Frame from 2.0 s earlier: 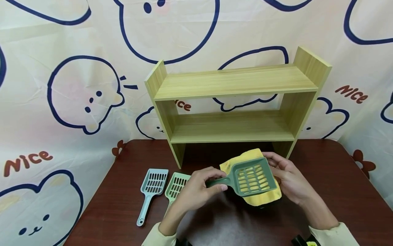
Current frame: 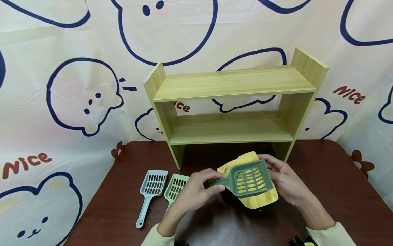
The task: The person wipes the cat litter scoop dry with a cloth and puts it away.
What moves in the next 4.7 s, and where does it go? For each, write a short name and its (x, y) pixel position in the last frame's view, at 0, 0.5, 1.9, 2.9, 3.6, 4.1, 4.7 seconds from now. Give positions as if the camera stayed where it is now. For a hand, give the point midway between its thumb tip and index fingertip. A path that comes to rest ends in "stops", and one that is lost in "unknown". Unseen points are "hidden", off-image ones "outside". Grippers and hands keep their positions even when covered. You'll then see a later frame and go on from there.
dark green litter scoop: (242, 180) (239, 180) (224, 168) (216, 168) (216, 168) (218, 168) (224, 166)
yellow cloth with black edge: (251, 182) (257, 181) (266, 185) (265, 190) (264, 193) (262, 193) (257, 192)
left hand: (222, 184) (220, 184) (207, 175) (200, 174) (201, 175) (202, 175) (209, 173)
right hand: (252, 163) (257, 160) (264, 166) (262, 172) (260, 176) (257, 177) (253, 175)

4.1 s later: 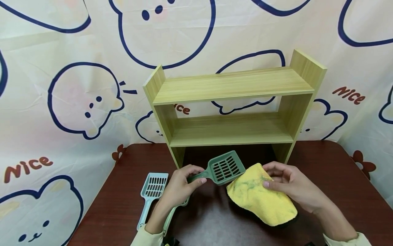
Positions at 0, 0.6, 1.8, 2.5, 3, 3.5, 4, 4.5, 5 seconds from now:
dark green litter scoop: (218, 170) (224, 168) (225, 165) (226, 167) (228, 167) (222, 169) (199, 165) (181, 146) (172, 120)
yellow cloth with black edge: (262, 195) (257, 194) (255, 190) (251, 196) (249, 198) (254, 194) (267, 198) (271, 201) (275, 204)
left hand: (202, 177) (209, 175) (210, 173) (211, 176) (213, 176) (207, 178) (182, 177) (161, 160) (151, 133)
right hand: (258, 178) (254, 176) (254, 174) (249, 179) (245, 181) (253, 175) (269, 174) unknown

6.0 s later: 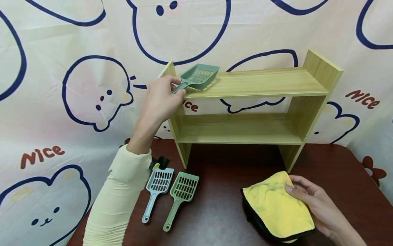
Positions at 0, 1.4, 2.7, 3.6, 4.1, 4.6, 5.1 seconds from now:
yellow cloth with black edge: (278, 206) (279, 207) (281, 205) (284, 200) (280, 199) (262, 196) (265, 192)
light green litter scoop: (182, 192) (182, 192) (183, 191) (197, 184) (218, 179) (238, 176) (237, 176)
left hand: (178, 87) (160, 121) (173, 208) (181, 196) (202, 187) (220, 186) (223, 187)
right hand: (281, 184) (283, 184) (286, 184) (291, 179) (283, 174) (262, 173) (269, 168)

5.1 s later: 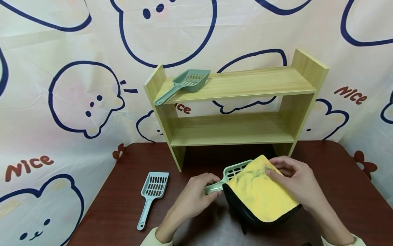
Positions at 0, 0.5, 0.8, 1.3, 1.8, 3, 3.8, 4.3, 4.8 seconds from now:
yellow cloth with black edge: (260, 191) (256, 189) (254, 189) (253, 192) (259, 187) (256, 189) (256, 191) (256, 190) (268, 180)
left hand: (218, 189) (221, 186) (222, 185) (224, 185) (218, 182) (221, 183) (223, 185) (221, 184) (210, 178)
right hand: (262, 167) (257, 167) (254, 168) (251, 170) (261, 164) (256, 167) (253, 170) (256, 168) (270, 159)

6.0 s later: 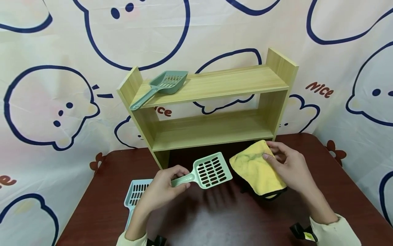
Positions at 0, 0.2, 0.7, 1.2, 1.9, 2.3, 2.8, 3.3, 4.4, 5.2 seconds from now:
yellow cloth with black edge: (259, 169) (256, 169) (251, 173) (246, 177) (243, 184) (233, 190) (243, 185) (254, 182) (240, 188) (243, 186)
light green litter scoop: (204, 173) (207, 174) (214, 178) (219, 180) (223, 177) (224, 173) (222, 172) (217, 175) (222, 172) (221, 174)
left hand: (186, 181) (188, 182) (195, 185) (200, 187) (204, 185) stops
right hand: (260, 149) (258, 150) (252, 152) (246, 156) (240, 159) (233, 163) (240, 158) (249, 157) (238, 162) (240, 162)

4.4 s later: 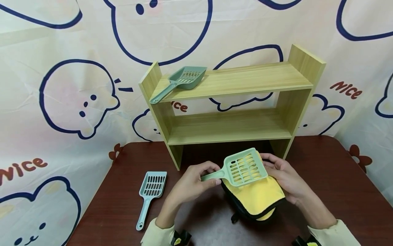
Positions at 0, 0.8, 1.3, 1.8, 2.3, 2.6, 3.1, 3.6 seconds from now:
yellow cloth with black edge: (254, 187) (257, 186) (261, 186) (253, 189) (253, 190) (258, 189) (264, 188) (261, 184)
right hand: (253, 161) (255, 161) (261, 164) (255, 165) (255, 166) (258, 165) (264, 164) (262, 163)

